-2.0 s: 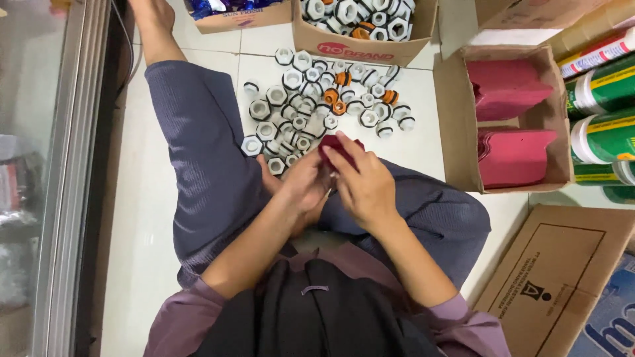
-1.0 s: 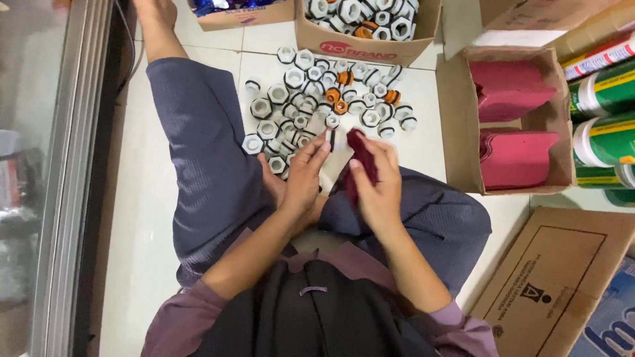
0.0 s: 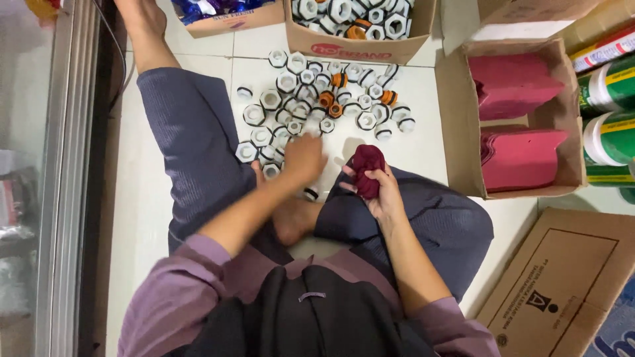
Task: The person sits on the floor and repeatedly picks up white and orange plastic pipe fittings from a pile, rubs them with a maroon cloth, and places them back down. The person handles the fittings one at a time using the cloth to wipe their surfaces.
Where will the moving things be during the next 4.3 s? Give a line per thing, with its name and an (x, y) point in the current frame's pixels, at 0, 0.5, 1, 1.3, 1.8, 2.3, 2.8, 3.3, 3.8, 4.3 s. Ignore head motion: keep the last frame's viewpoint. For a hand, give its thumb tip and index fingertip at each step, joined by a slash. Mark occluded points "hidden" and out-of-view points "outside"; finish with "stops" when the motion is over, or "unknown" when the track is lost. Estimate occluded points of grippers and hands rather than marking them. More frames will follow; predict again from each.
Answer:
maroon cloth: (368, 170) (370, 169) (352, 158) (340, 164) (346, 182) (341, 168) (322, 167) (319, 168) (324, 168) (361, 179)
white pipe fitting with black ring: hidden (337, 158) (317, 155) (327, 167) (338, 169) (330, 164) hidden hidden hidden (346, 17)
left hand: (326, 155)/(319, 146) (333, 150)/(334, 157) (308, 141)/(315, 149) (325, 155)/(332, 156) (328, 166)/(331, 168) (324, 154)/(343, 160) (308, 142)/(312, 154) (314, 148)/(319, 151) (315, 152)/(326, 154) (344, 45)/(339, 29)
right hand: (362, 173)/(367, 153) (363, 172)/(372, 152) (355, 179)/(339, 152) (342, 181)/(332, 152) (345, 191)/(341, 151) (328, 175)/(340, 154) (323, 191)/(309, 166) (326, 189)/(311, 167) (327, 192)/(312, 171) (364, 173)/(361, 166)

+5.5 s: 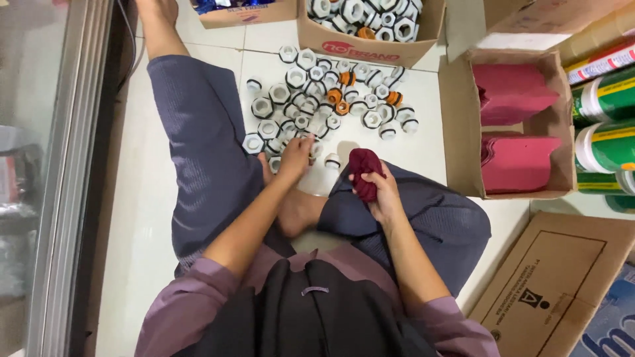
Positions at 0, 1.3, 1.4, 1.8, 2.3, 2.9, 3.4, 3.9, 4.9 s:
maroon cloth: (364, 173) (356, 153) (341, 165) (366, 180) (358, 162) (361, 172) (357, 188) (356, 180) (371, 172)
white pipe fitting with black ring: (314, 149) (333, 162) (334, 157) (336, 138) (335, 158) (327, 154) (316, 153) (338, 190) hidden
left hand: (313, 137)/(312, 148) (334, 134)/(350, 154) (332, 137)/(353, 154) (321, 129)/(339, 121) (338, 154)/(345, 141) (317, 134)/(339, 143) (314, 136)/(330, 149) (335, 162)/(343, 169) (334, 172)/(333, 162)
right hand: (360, 176)/(364, 157) (356, 182)/(340, 151) (345, 187)/(322, 163) (359, 190)/(361, 153) (351, 187)/(347, 154) (355, 187)/(335, 179) (357, 184)/(350, 155) (357, 172)/(353, 155) (368, 168)/(373, 163)

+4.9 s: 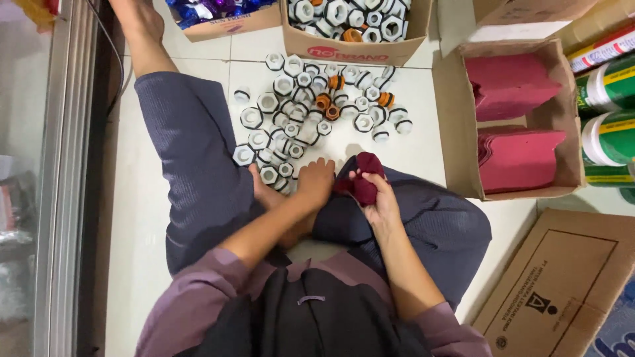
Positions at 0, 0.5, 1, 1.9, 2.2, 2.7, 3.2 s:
maroon cloth: (365, 178) (348, 183) (313, 171) (320, 183) (314, 184) (346, 187) (344, 183)
left hand: (329, 179)/(327, 169) (334, 166)/(335, 162) (311, 146)/(329, 154) (316, 157)/(328, 158) (313, 154)/(329, 160) (323, 172)/(329, 161) (311, 169)/(320, 161)
right hand: (361, 174)/(368, 167) (345, 174)/(350, 162) (323, 193)/(314, 163) (332, 209)/(308, 187) (327, 203)/(316, 180) (334, 170)/(341, 169) (330, 178)/(338, 168)

